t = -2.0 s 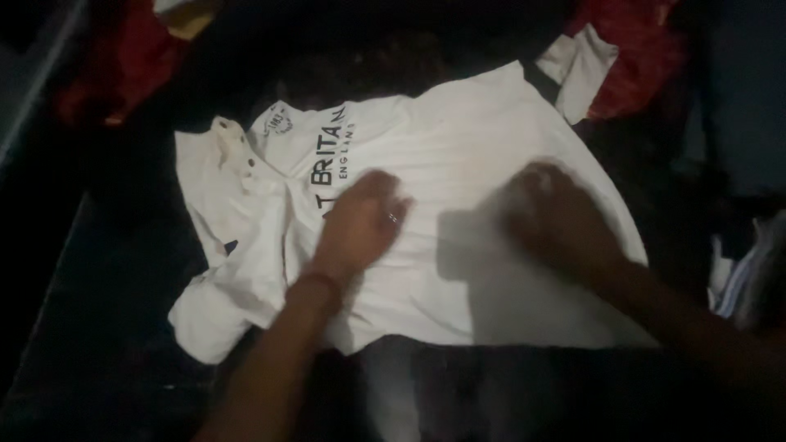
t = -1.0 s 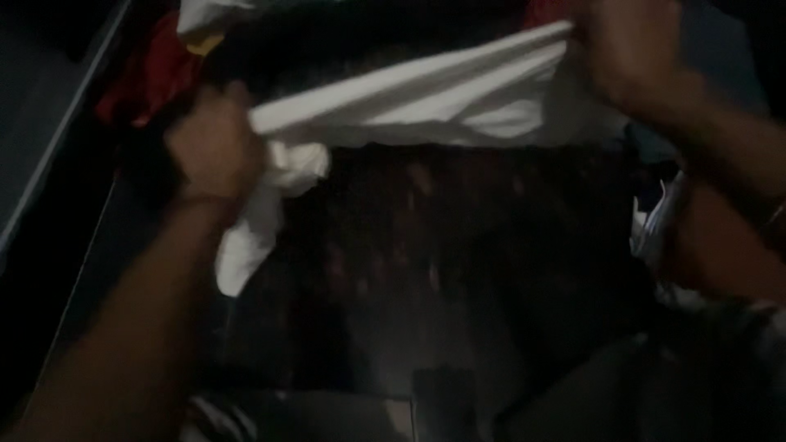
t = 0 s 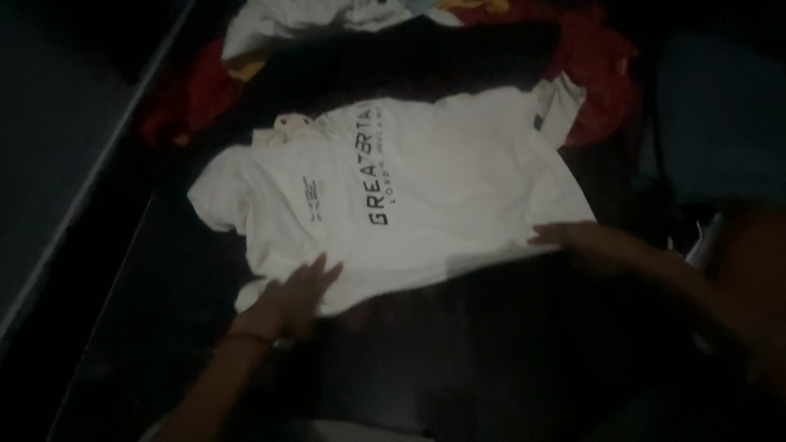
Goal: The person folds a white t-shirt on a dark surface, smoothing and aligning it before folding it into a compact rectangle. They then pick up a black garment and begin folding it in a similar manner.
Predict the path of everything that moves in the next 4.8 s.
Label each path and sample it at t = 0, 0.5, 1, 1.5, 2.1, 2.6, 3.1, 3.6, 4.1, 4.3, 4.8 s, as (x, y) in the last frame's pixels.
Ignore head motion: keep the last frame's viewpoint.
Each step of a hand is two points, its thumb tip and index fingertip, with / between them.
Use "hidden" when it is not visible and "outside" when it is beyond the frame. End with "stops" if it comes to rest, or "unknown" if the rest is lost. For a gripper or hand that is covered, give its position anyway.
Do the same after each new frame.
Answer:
white Great Britain printed t-shirt: (405, 190) (399, 210) (417, 213) (394, 215) (402, 221) (401, 205) (405, 207) (397, 192) (399, 227) (389, 230) (385, 229)
left hand: (311, 315)/(335, 263) (404, 237)/(395, 210) (419, 227)/(412, 200) (330, 220)/(316, 200) (350, 223)/(342, 201) (367, 257)/(355, 239) (370, 301)/(360, 292) (338, 234)/(329, 243) (419, 236)/(422, 221) (361, 253)/(360, 227) (399, 244)/(379, 214)
right hand: (548, 232)/(546, 238) (460, 240)/(459, 211) (472, 228)/(470, 203) (529, 207)/(536, 176) (533, 200)/(530, 175) (561, 224)/(576, 221) (570, 255)/(587, 254) (581, 213)/(593, 212) (437, 249)/(430, 230) (476, 244)/(477, 216) (426, 250)/(424, 221)

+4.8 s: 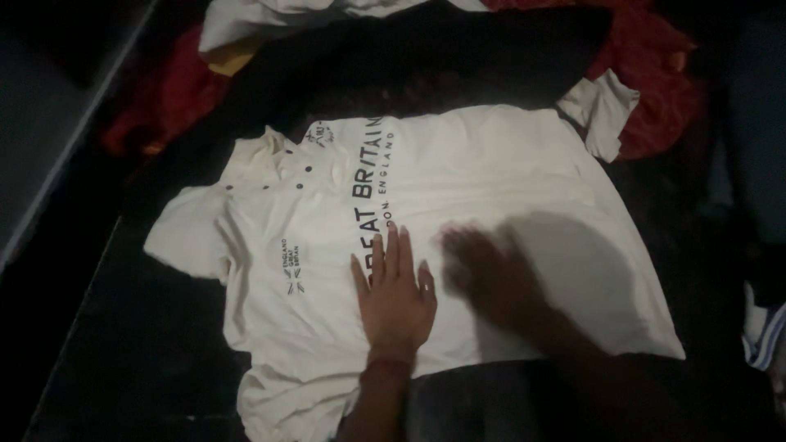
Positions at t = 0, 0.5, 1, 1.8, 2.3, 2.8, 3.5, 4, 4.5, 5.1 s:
white Great Britain printed t-shirt: (408, 246) (422, 262) (424, 257) (407, 230) (415, 246) (414, 252) (421, 236) (414, 268) (416, 263) (404, 263)
left hand: (426, 266)/(401, 228) (482, 315)/(486, 300) (493, 322)/(522, 282) (376, 173)/(368, 142) (398, 184)/(361, 166) (432, 217)/(408, 184) (291, 252)/(260, 248) (378, 221)/(380, 213) (340, 179)/(336, 164) (282, 157)/(279, 160)
right hand: (458, 272)/(455, 236) (456, 250)/(434, 214) (454, 195)/(443, 172) (479, 209)/(482, 174) (480, 220)/(480, 186) (479, 223)/(480, 191) (607, 217)/(627, 209) (501, 218)/(498, 194) (565, 202)/(575, 175) (552, 152)/(559, 154)

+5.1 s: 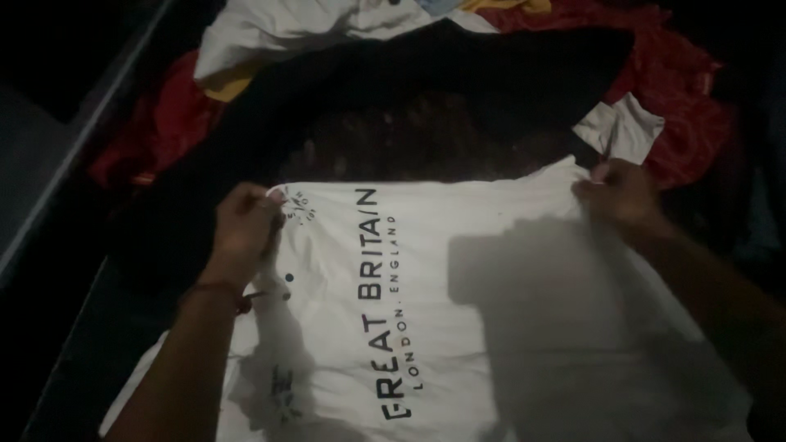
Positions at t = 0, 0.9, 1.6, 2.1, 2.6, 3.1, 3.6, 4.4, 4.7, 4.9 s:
white Great Britain printed t-shirt: (418, 313) (453, 372) (453, 355) (457, 380) (440, 351) (442, 372) (449, 363) (449, 368) (440, 375) (434, 402)
left hand: (283, 199)/(281, 202) (330, 337)/(296, 306) (329, 310)/(338, 300) (350, 314)/(358, 287) (327, 265)/(330, 266) (375, 352)/(377, 331) (363, 325)/(361, 319) (356, 276)/(359, 290) (347, 282)/(362, 290) (290, 286)/(303, 277)
right hand: (580, 186)/(588, 187) (399, 328)/(427, 338) (432, 367)/(452, 365) (408, 329)/(398, 278) (418, 287)/(419, 282) (391, 304)/(390, 325) (388, 337)/(415, 359) (388, 318)/(390, 309) (410, 314)/(427, 274) (413, 299)/(419, 297)

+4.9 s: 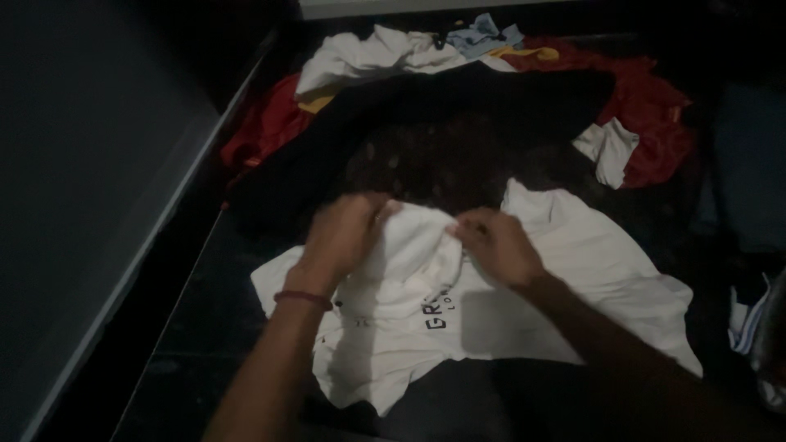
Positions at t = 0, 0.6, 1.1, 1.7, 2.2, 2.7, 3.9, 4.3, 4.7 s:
white Great Britain printed t-shirt: (467, 292) (461, 284) (458, 270) (446, 302) (454, 277) (448, 267) (438, 271) stops
left hand: (390, 208)/(393, 208) (358, 166)/(354, 164) (374, 254)/(357, 236) (401, 226)/(402, 201) (395, 224)/(387, 205) (418, 186)/(413, 155) (444, 214)/(431, 190) stops
right hand: (456, 232)/(457, 236) (489, 203)/(486, 193) (571, 223)/(591, 224) (517, 216)/(529, 202) (537, 185)/(538, 164) (540, 171)/(546, 151) (454, 216)/(449, 197) (478, 239)/(474, 221) (489, 240)/(483, 222)

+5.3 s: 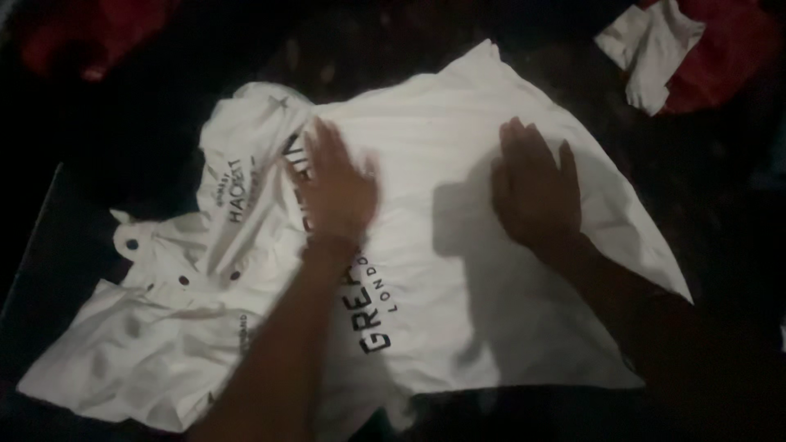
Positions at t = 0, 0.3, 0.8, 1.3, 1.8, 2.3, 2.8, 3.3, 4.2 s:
white Great Britain printed t-shirt: (375, 252) (385, 258) (378, 258) (372, 252) (379, 249) (378, 238) (391, 239) (381, 277) (430, 216)
left hand: (370, 155)/(327, 118) (383, 170)/(355, 129) (384, 185)/(337, 139) (335, 181)/(309, 145) (340, 131)/(344, 91) (341, 148)/(333, 135) (255, 103)/(246, 93) unknown
right hand: (504, 171)/(511, 135) (505, 175)/(512, 137) (501, 170)/(510, 137) (494, 165)/(508, 130) (493, 107)/(503, 100) (475, 48)/(472, 54) outside unknown

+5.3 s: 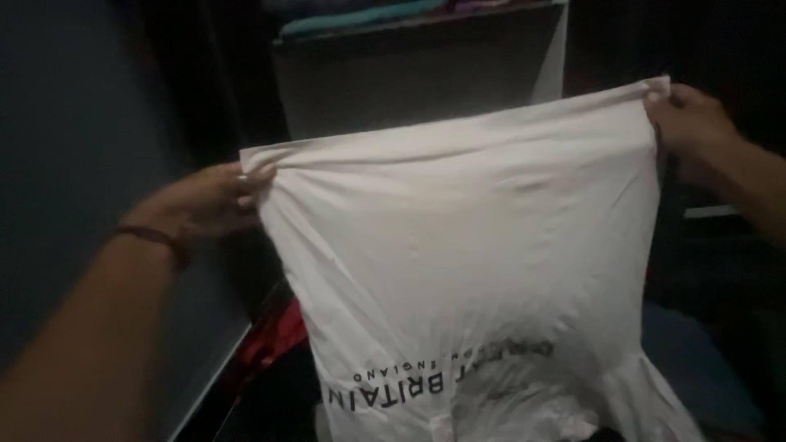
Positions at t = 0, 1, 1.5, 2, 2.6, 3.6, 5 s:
white Great Britain printed t-shirt: (473, 319) (436, 377) (461, 382) (445, 374) (447, 373) (479, 305) (517, 295)
left hand: (275, 166)/(287, 167) (309, 260)/(314, 268) (421, 236)/(417, 244) (415, 229)/(432, 238) (422, 223)/(432, 235) (470, 196)/(461, 196) (456, 369)/(455, 361)
right hand: (650, 97)/(660, 93) (567, 233)/(561, 240) (432, 239)/(438, 246) (438, 244)/(435, 238) (435, 241)/(425, 245) (477, 107)/(483, 101) (539, 95)/(541, 88)

